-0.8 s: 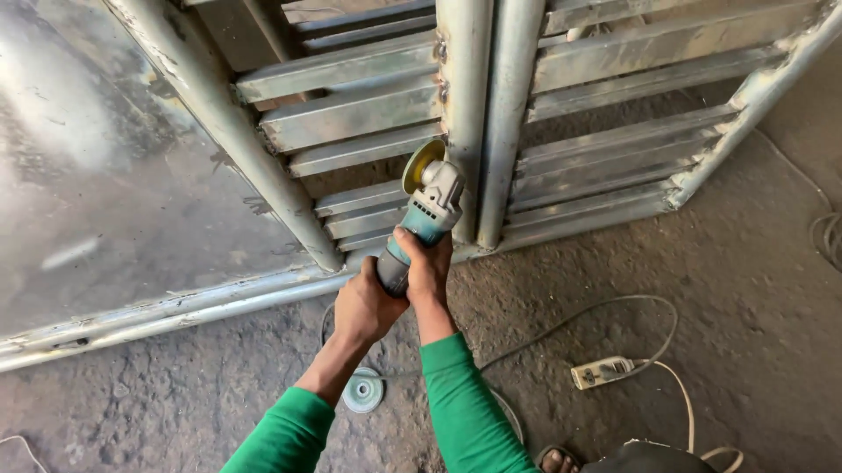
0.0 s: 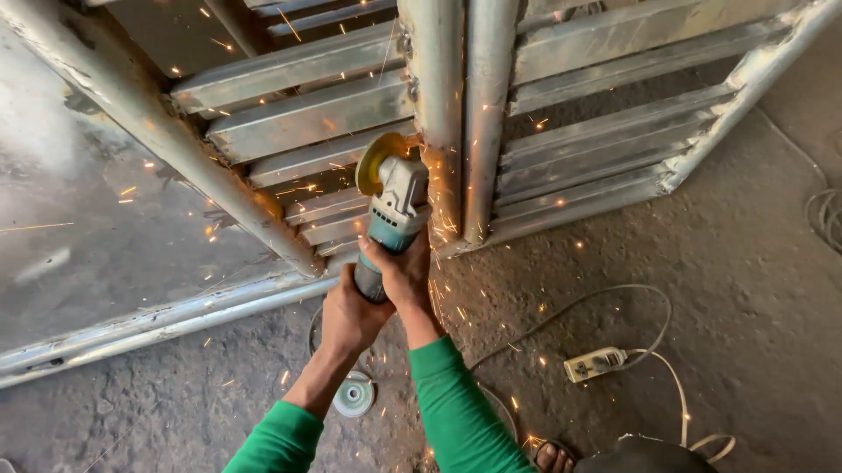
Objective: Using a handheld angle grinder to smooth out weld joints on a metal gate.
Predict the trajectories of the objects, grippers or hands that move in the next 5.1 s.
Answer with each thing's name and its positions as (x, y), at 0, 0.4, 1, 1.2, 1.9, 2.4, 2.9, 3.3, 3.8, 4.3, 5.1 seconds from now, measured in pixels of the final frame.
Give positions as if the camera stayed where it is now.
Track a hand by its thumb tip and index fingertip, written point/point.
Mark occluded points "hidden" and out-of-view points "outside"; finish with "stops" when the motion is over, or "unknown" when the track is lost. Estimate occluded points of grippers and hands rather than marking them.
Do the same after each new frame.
teal angle grinder with yellow disc: (391, 221) (392, 221) (404, 213) (404, 212) (403, 207) (393, 224) (390, 225) (393, 222) (390, 223) (396, 223) (393, 216)
left hand: (396, 298)/(365, 271) (395, 297)/(364, 270) (390, 293)/(361, 258) (389, 294)/(361, 258) (382, 296)/(356, 265) (354, 312)/(338, 282) (344, 308)/(331, 281) (345, 308)/(331, 271) (336, 307)/(325, 273) (350, 302)/(335, 267) (362, 303)/(341, 272)
right hand: (357, 236)/(391, 212) (358, 234)/(390, 211) (364, 220)/(400, 204) (364, 222)/(400, 206) (368, 213)/(400, 202) (354, 229)/(384, 225) (362, 223)/(390, 224) (361, 226)/(393, 229) (365, 221)/(393, 224) (369, 218)/(398, 218) (357, 216)/(389, 212)

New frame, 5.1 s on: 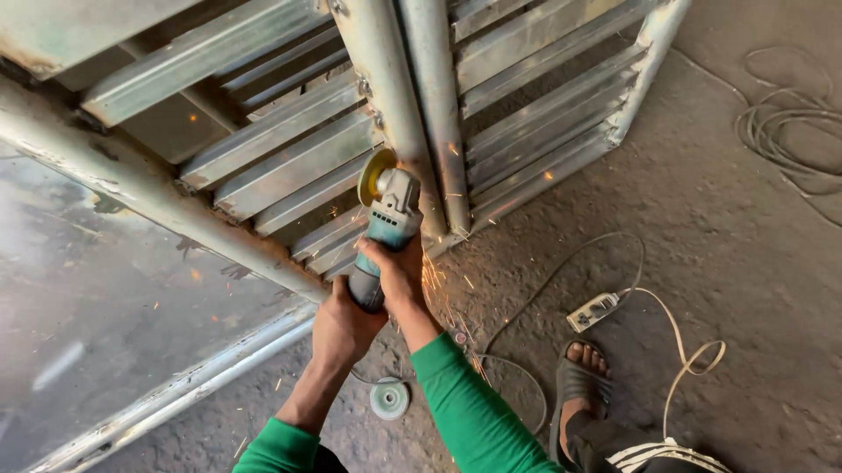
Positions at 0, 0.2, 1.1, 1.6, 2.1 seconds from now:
left hand: (379, 315)/(351, 292) (382, 315)/(353, 293) (384, 316)/(351, 299) (377, 311)/(349, 283) (387, 300)/(354, 275)
right hand: (354, 239)/(381, 227) (354, 244)/(382, 229) (347, 245)/(378, 222) (341, 239)/(378, 215) (342, 236)/(378, 210)

